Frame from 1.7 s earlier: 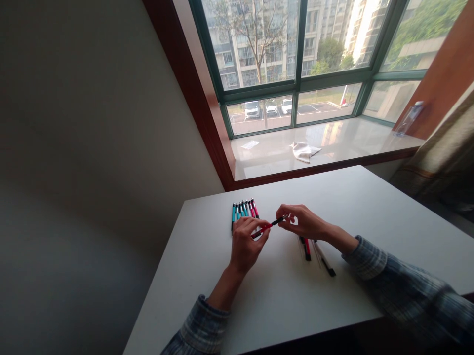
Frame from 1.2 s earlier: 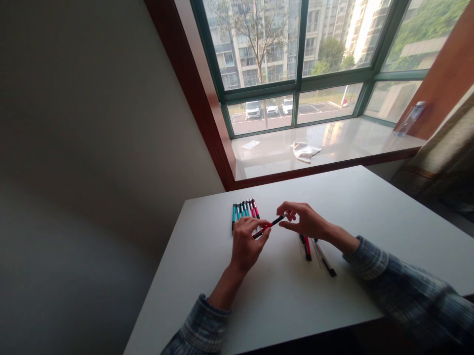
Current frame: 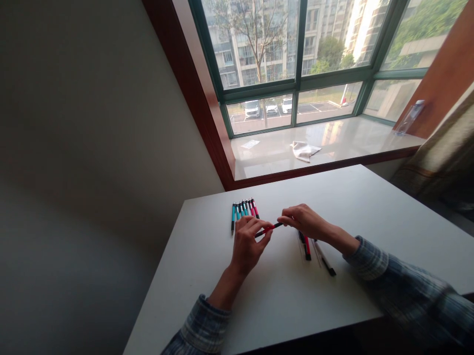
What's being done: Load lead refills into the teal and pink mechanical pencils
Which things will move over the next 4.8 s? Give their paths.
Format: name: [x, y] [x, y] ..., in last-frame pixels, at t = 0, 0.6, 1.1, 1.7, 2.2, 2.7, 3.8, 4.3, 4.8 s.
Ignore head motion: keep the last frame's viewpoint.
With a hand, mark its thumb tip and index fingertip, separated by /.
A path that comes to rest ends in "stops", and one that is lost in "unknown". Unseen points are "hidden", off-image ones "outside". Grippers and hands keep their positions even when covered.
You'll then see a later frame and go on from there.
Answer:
pink pencil with black grip: [270, 228] [265, 233] [263, 216] [263, 226] [263, 210] [255, 214] [259, 211] stops
black pencil grip section: [301, 238] [301, 238] [301, 238] [301, 238] [301, 238] [301, 238] [301, 238] [299, 234] [273, 237]
left hand: [272, 230]/[274, 228] [251, 216]/[253, 208] [248, 211]/[248, 213] [248, 213]/[249, 212] [231, 212]/[235, 218] [229, 213]/[234, 219] [236, 214]/[239, 219] [236, 214]/[239, 220] [276, 237]/[275, 230]
right hand: [277, 220]/[284, 227] [271, 228]/[279, 236] [275, 215]/[282, 225] [279, 249]/[271, 236] [265, 229]/[263, 225] [259, 230]/[256, 226] [299, 244]/[290, 228] [300, 244]/[289, 228] [272, 250]/[260, 232]

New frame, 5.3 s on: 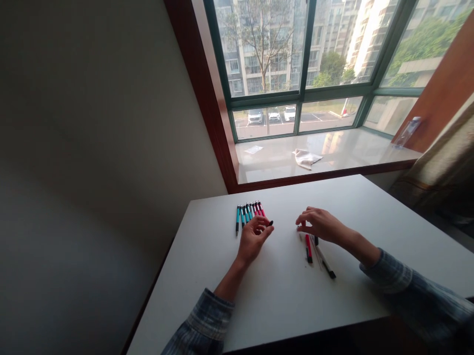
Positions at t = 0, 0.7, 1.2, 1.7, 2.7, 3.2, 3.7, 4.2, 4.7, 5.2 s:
pink pencil barrel: [308, 248] [308, 248] [308, 248] [308, 248] [308, 248] [308, 248] [308, 248] [308, 248] [308, 239] [283, 239]
left hand: [275, 226]/[270, 225] [277, 226]/[275, 225] [278, 227]/[276, 225] [279, 227]/[276, 225] [280, 229]/[278, 227] [281, 230]/[279, 227] [281, 230]/[279, 228] [274, 220]/[273, 220] [280, 227]/[278, 224] [283, 233]/[285, 231]
right hand: [298, 228]/[298, 228] [283, 224]/[279, 220] [281, 224]/[279, 223] [281, 225]/[279, 224] [282, 229]/[282, 228] [282, 227]/[283, 230] [282, 230]/[283, 230] [290, 238]/[285, 217] [308, 256]/[297, 222] [292, 254]/[283, 225]

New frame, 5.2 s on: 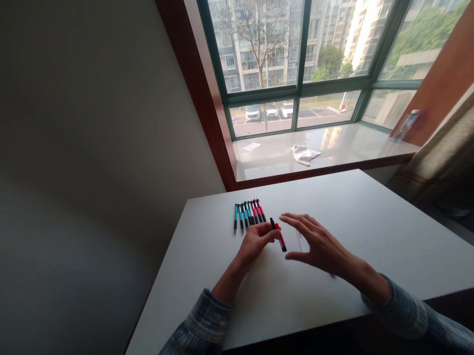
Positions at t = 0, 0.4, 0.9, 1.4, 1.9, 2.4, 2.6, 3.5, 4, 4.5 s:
pink pencil barrel: [281, 237] [273, 232] [275, 232] [277, 234] [275, 232] [271, 229] [271, 229] [269, 224] [275, 234] [278, 238]
thin pencil refill: [300, 242] [300, 242] [295, 244] [295, 247] [293, 223] [290, 199] [289, 192] [267, 213] [274, 211] [284, 217]
small metal spring: hidden hidden hidden hidden hidden [301, 236] [301, 236] [301, 236] [291, 217] [286, 208]
left hand: [281, 230]/[282, 229] [277, 227]/[274, 222] [280, 231]/[279, 227] [284, 234]/[283, 230] [280, 229]/[279, 227] [275, 226]/[274, 224] [276, 227]/[274, 225] [273, 224]/[271, 222] [277, 227]/[277, 223] [284, 232]/[284, 230]
right hand: [290, 252]/[280, 222] [305, 255]/[302, 257] [295, 235]/[294, 233] [283, 227]/[280, 224] [295, 249]/[294, 252] [291, 202]/[286, 202] [288, 197]/[282, 192] [288, 227]/[286, 224] [292, 220]/[294, 220] [290, 204]/[289, 202]

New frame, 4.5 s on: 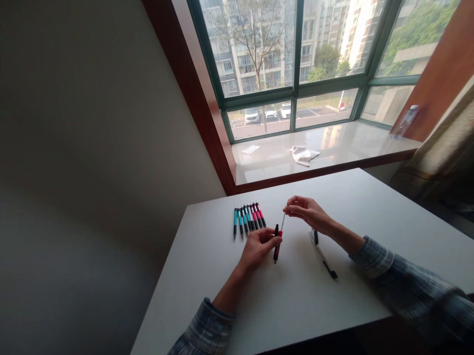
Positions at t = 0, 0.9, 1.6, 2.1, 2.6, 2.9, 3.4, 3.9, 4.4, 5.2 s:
pink pencil barrel: [278, 246] [279, 243] [255, 224] [256, 224] [258, 225] [257, 226] [264, 231] [265, 231] stops
black pencil grip section: [276, 231] [279, 228] [288, 204] [287, 211] [286, 213] [285, 214] [280, 221] [280, 223] stops
thin pencil refill: [283, 222] [284, 221] [270, 214] [272, 217] [273, 219] [272, 220] hidden hidden hidden hidden
left hand: [284, 238]/[284, 235] [286, 237]/[285, 235] [261, 224]/[264, 221] [260, 225]/[264, 221] [262, 226]/[266, 223] [262, 226]/[266, 223] [271, 230]/[272, 227] [272, 231]/[273, 228] stops
right hand: [289, 208]/[288, 207] [282, 232]/[278, 229] [291, 205]/[281, 201] [289, 214]/[284, 210] [288, 216]/[283, 212] [288, 215]/[285, 211] [284, 223]/[279, 219] [283, 224]/[282, 221] [284, 224]/[281, 220] [284, 226]/[287, 226]

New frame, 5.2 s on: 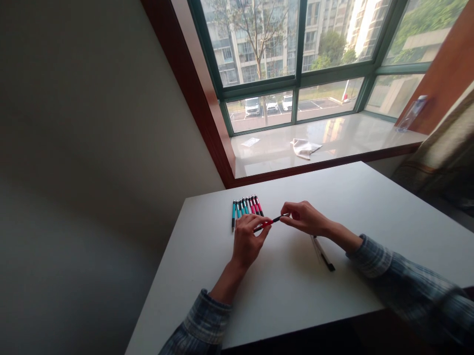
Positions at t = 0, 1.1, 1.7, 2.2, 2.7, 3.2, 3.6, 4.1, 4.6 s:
pink pencil barrel: [264, 225] [264, 225] [265, 225] [264, 225] [267, 201] [263, 208] stops
black pencil grip section: [278, 219] [277, 220] [279, 221] [277, 218] [279, 201] [268, 215] stops
left hand: [271, 225]/[273, 222] [271, 226]/[273, 223] [272, 226]/[273, 223] [271, 225]/[272, 222] [249, 214]/[244, 202] [249, 218]/[247, 206] [251, 220]/[251, 208] [256, 221]/[260, 212] [258, 221]/[262, 214]
right hand: [280, 220]/[283, 220] [281, 219]/[283, 220] [280, 217]/[284, 223] [281, 216]/[280, 214] [285, 205]/[285, 203] [273, 221]/[273, 222] [279, 216]/[273, 213] [315, 233]/[304, 218] [320, 234]/[313, 224]

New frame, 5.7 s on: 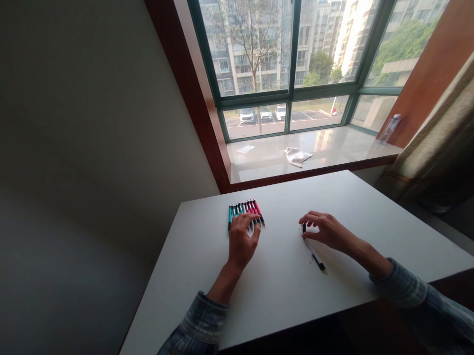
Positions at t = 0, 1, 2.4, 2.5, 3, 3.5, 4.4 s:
black pencil grip section: [304, 229] [275, 234] [264, 228] [264, 228] [265, 229] [266, 229] [259, 220]
left hand: [256, 224]/[261, 219] [281, 238]/[281, 233] [270, 229]/[270, 225] [270, 229]/[270, 225] [272, 230]/[272, 226] [274, 231]/[273, 227] [261, 220]/[260, 213]
right hand: [302, 236]/[299, 227] [275, 244]/[272, 230] [274, 227]/[272, 220] [273, 226]/[271, 220] [272, 227]/[273, 228] [272, 225]/[278, 235] [323, 269]/[302, 233]

